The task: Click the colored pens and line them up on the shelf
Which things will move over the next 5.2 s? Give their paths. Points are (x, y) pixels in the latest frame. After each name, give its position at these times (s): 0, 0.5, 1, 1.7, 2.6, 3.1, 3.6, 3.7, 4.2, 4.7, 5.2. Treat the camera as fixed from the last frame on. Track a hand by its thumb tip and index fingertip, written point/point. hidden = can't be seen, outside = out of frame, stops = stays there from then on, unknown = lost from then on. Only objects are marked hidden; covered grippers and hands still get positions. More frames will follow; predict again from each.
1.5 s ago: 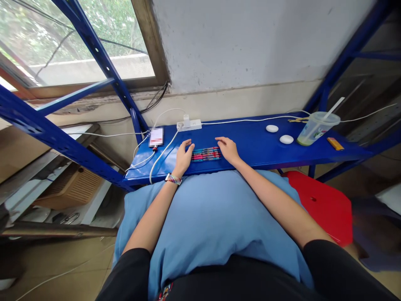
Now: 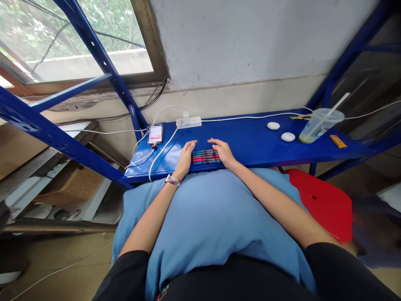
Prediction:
blue pen: (205, 162) (205, 162) (201, 163) (205, 144) (204, 145) (204, 143) (206, 140) (206, 140) (207, 140) (205, 142) (205, 143)
left hand: (192, 143)/(198, 142) (191, 144)/(196, 145) (187, 143)/(193, 144) (194, 143)/(195, 144) (192, 141)/(193, 150) (193, 143)/(193, 149) (190, 144)/(190, 142) (190, 144)/(190, 141) (190, 146)/(190, 143) (194, 145)/(195, 143) (194, 144)/(195, 143)
right hand: (213, 146)/(206, 142) (208, 158)/(208, 162) (208, 164)/(208, 165) (214, 141)/(215, 142) (214, 143)/(216, 142) (215, 142)/(218, 141) (223, 135)/(226, 136) (224, 135)/(227, 137) (225, 136)/(228, 137) (217, 141)/(218, 140) (216, 141)/(218, 141)

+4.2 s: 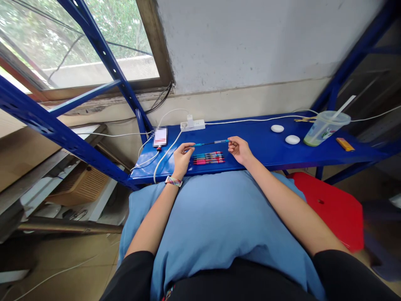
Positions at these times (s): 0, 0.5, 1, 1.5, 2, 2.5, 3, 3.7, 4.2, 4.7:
right hand: (229, 139)/(232, 139) (221, 143)/(222, 143) (220, 144)/(222, 144) (220, 145)/(222, 144) (220, 144)/(221, 144) (223, 141)/(219, 140) stops

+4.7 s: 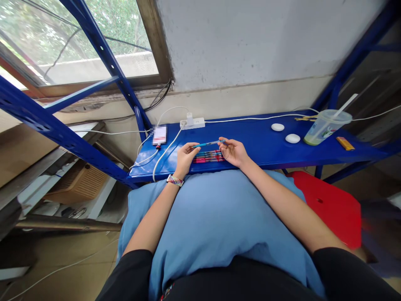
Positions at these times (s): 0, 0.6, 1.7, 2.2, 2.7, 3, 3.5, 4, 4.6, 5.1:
blue pen: (210, 143) (210, 143) (208, 145) (208, 149) stops
left hand: (201, 148)/(199, 145) (201, 148)/(200, 145) (196, 147)/(198, 145) (196, 150)/(199, 149) (195, 151)/(199, 150) (195, 150)/(199, 148) (194, 141)/(198, 139) stops
right hand: (225, 141)/(221, 137) (225, 141)/(221, 137) (219, 146)/(216, 146) (220, 148)/(215, 149) (220, 148)/(215, 150) (220, 147)/(216, 146) (218, 144)/(212, 139) (217, 147)/(211, 143) (213, 160)/(212, 162) (212, 165)/(212, 165)

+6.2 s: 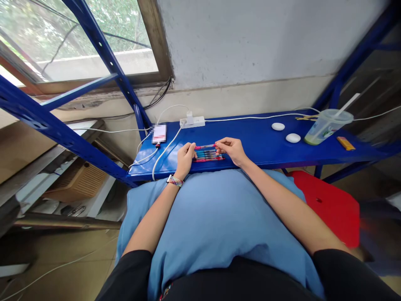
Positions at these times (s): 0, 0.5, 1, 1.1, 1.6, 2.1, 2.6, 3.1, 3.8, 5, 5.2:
left hand: (196, 142)/(196, 152) (199, 144)/(198, 146) (192, 140)/(193, 157) (190, 139)/(191, 157) (194, 143)/(194, 143) (194, 144)/(193, 142) (198, 146)/(197, 144) (201, 147)/(200, 145) (200, 146)/(198, 139) (201, 146)/(202, 146) (202, 147)/(202, 146)
right hand: (216, 144)/(217, 144) (220, 140)/(221, 142) (219, 141)/(220, 142) (220, 141)/(221, 141) (226, 136)/(229, 138) (228, 137)/(231, 138) (223, 138)/(227, 140) (220, 138)/(224, 142) stops

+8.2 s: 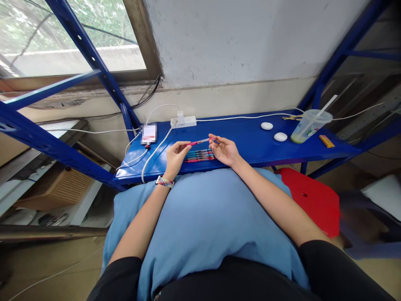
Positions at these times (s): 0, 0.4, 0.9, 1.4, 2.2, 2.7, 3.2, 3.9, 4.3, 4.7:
pink pen: (202, 141) (201, 141) (199, 142) (199, 148) stops
red pen: (200, 160) (200, 160) (200, 160) (200, 160) (200, 160) (200, 160) (200, 160) (198, 151) (195, 146) (198, 146)
right hand: (215, 139)/(212, 135) (215, 138)/(212, 135) (212, 139)/(210, 138) (210, 146)/(206, 149) (212, 147)/(207, 148) (208, 145)/(203, 140) (201, 158)/(200, 158) (200, 153)/(198, 154) (207, 142)/(207, 143) (207, 143)/(208, 143)

